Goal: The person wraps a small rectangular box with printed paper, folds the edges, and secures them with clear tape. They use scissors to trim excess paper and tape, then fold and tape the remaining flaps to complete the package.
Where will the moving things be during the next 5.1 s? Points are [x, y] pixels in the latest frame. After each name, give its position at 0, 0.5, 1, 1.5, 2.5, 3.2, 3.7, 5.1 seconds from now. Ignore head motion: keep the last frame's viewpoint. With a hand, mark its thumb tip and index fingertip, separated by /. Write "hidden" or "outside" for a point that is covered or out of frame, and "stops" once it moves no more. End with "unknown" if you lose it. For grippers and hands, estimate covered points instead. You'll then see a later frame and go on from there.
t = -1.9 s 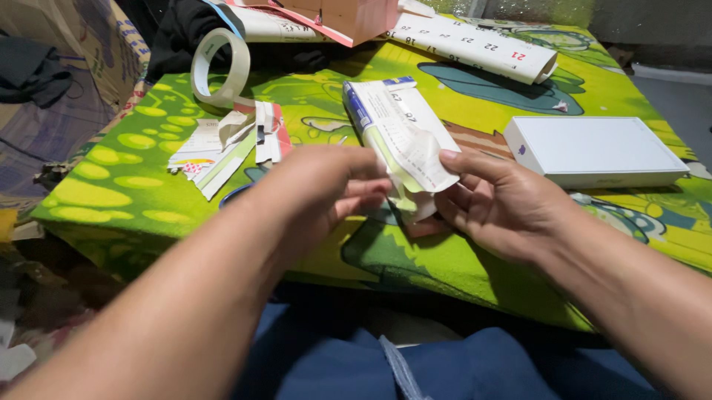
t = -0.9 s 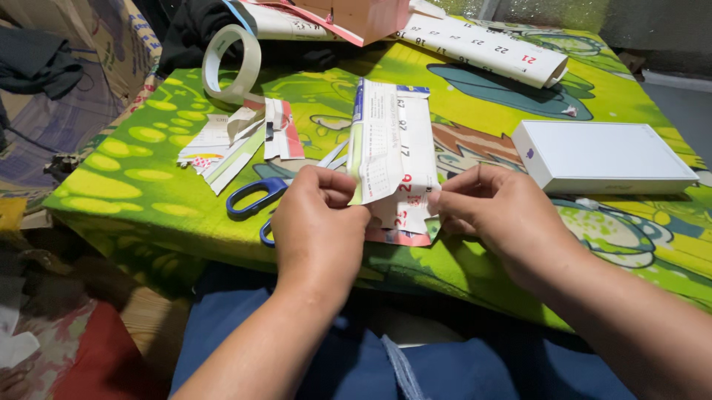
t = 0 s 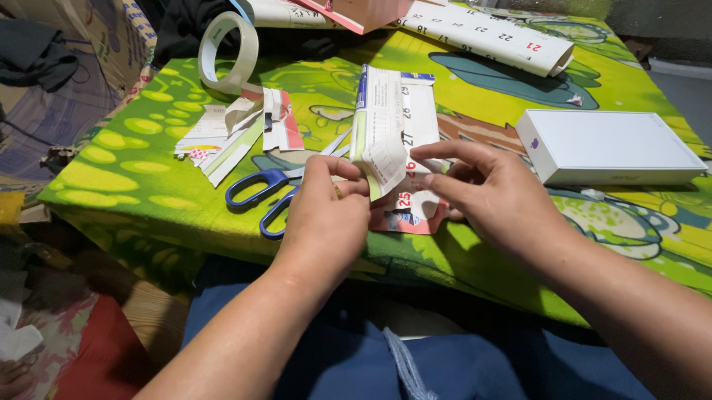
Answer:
left hand: [358, 198]/[354, 171] [375, 173]/[359, 173] [383, 168]/[357, 181] [375, 192]/[351, 179] [363, 193]/[338, 163] [367, 188]/[358, 153] [363, 185]/[358, 152] [368, 155]/[352, 148]
right hand: [429, 184]/[415, 158] [394, 180]/[404, 179] [405, 201]/[432, 196] [415, 194]/[417, 170] [398, 193]/[419, 191] [397, 193]/[428, 185] [397, 192]/[423, 180] [413, 151]/[415, 163]

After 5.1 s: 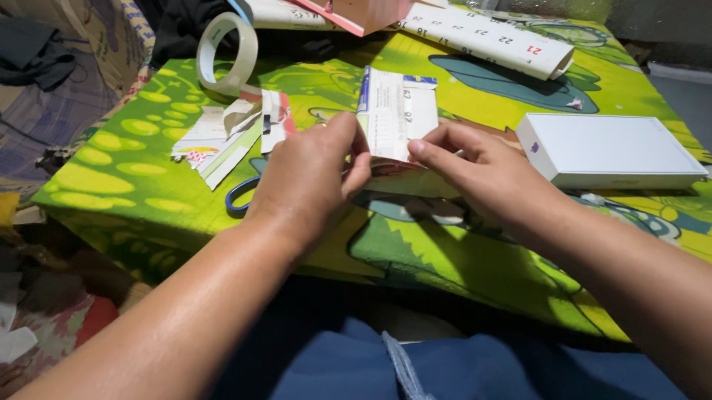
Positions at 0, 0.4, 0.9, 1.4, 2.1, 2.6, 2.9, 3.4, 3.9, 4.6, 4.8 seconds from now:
left hand: [369, 156]/[353, 149] [369, 150]/[353, 146] [374, 166]/[360, 156] [376, 159]/[354, 155] [377, 123]/[381, 119] [402, 125]/[400, 123] [403, 100]/[401, 105] [387, 140]/[392, 142] [378, 169]/[364, 166] [380, 172]/[368, 162] [375, 176]/[366, 169]
right hand: [414, 152]/[416, 164] [435, 193]/[445, 170] [444, 176]/[449, 176] [406, 182]/[402, 148] [412, 165]/[407, 157] [413, 171]/[416, 166] [412, 172]/[417, 163] [411, 170]/[416, 161] [402, 174]/[413, 168] [410, 177]/[423, 173] [415, 170]/[423, 177]

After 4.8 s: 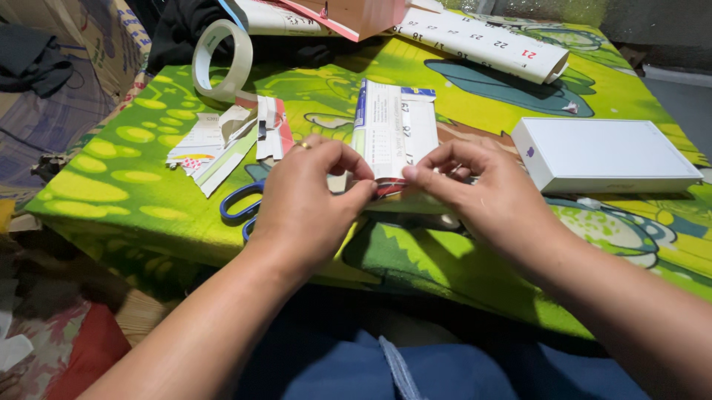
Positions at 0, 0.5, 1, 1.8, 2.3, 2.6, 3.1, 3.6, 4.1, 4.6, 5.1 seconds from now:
left hand: [370, 184]/[361, 177] [364, 220]/[359, 207] [364, 219]/[351, 203] [363, 216]/[359, 203] [367, 207]/[365, 191] [367, 205]/[365, 191] [372, 219]/[385, 203] [371, 230]/[393, 221] [375, 229]/[393, 228] [376, 226]/[393, 217] [387, 225]/[394, 220]
right hand: [410, 178]/[418, 184] [406, 197]/[393, 182] [404, 220]/[396, 203] [409, 221]/[393, 207] [414, 229]/[399, 201] [420, 230]/[396, 190] [409, 230]/[403, 187] [406, 176]/[393, 156] [413, 186]/[400, 180] [422, 225]/[414, 216] [421, 233]/[418, 222]

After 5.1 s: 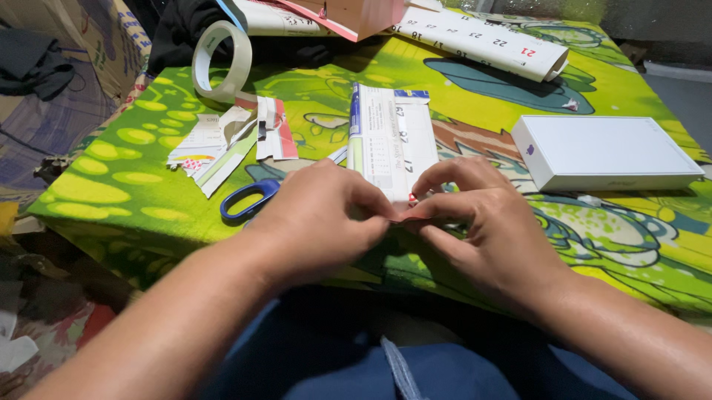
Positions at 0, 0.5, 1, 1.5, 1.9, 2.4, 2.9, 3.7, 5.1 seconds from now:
box wrapped in printed calendar paper: [393, 153] [393, 153] [396, 162] [395, 166] [398, 169] [399, 169] [399, 167] [394, 172] [391, 159]
left hand: [384, 226]/[392, 221] [392, 159]/[394, 147] [391, 169]/[391, 151] [391, 169]/[392, 149] [391, 177]/[398, 159] [393, 187]/[398, 158] [371, 194]/[381, 182] [370, 274]/[378, 223] [368, 217]/[363, 215]
right hand: [418, 233]/[415, 222] [422, 233]/[416, 221] [426, 166]/[414, 139] [425, 159]/[409, 139] [410, 157]/[400, 133] [414, 165]/[405, 150] [414, 171]/[408, 154] [404, 230]/[407, 162] [411, 229]/[406, 208]

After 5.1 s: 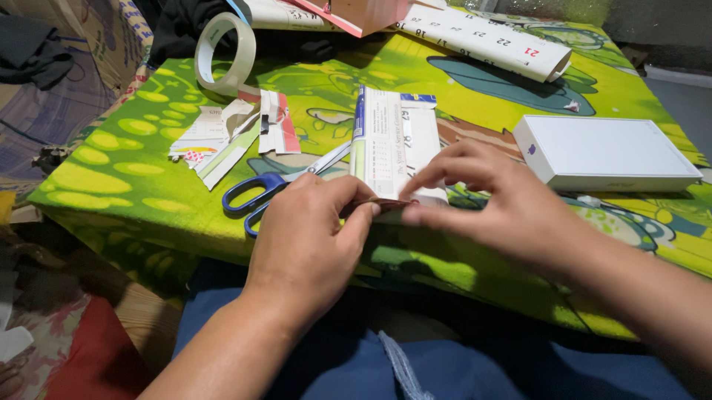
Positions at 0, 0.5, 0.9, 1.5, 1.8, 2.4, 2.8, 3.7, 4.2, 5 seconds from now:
left hand: [373, 209]/[368, 206] [369, 194]/[353, 187] [370, 195]/[359, 193] [368, 179]/[356, 185] [361, 182]/[358, 187] [365, 181]/[350, 184] [364, 182]/[351, 186] [365, 185]/[352, 166] [360, 179]/[352, 168] [366, 174]/[343, 163]
right hand: [415, 222]/[411, 201] [418, 208]/[422, 195] [415, 205]/[417, 192] [427, 192]/[414, 180] [436, 200]/[438, 171] [452, 212]/[454, 198] [456, 196]/[453, 201] [428, 186]/[447, 202] [431, 171]/[423, 159] [403, 189]/[407, 187]

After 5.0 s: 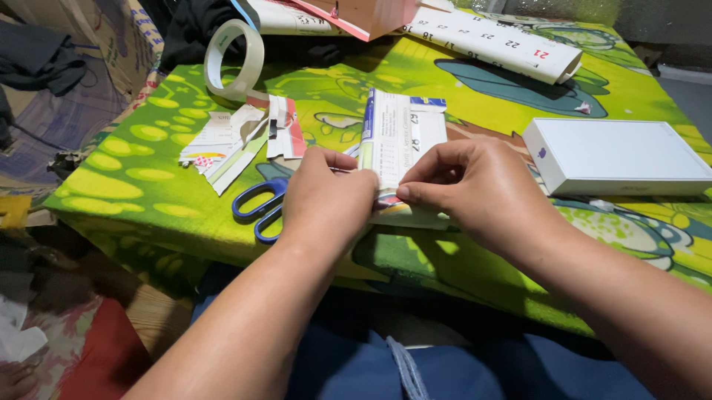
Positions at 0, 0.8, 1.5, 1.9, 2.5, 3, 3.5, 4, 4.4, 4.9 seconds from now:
roll of clear tape: [234, 61] [234, 61] [234, 61] [234, 61] [234, 61] [233, 54] [242, 61] [330, 103] [350, 121] [312, 115]
bunch of printed paper scraps: [243, 138] [243, 138] [243, 138] [243, 138] [243, 138] [243, 138] [259, 134] [228, 141] [243, 157] [248, 157]
left hand: [369, 181]/[346, 169] [379, 188]/[346, 170] [379, 189]/[348, 172] [377, 185]/[344, 162] [284, 126]/[268, 133] [281, 106]/[269, 95] [285, 95]/[282, 91] [328, 107]/[324, 120] [335, 139]/[340, 145] [323, 132]/[328, 125]
right hand: [405, 195]/[409, 193] [416, 196]/[437, 173] [418, 195]/[437, 173] [418, 194]/[435, 174] [419, 194]/[438, 172] stops

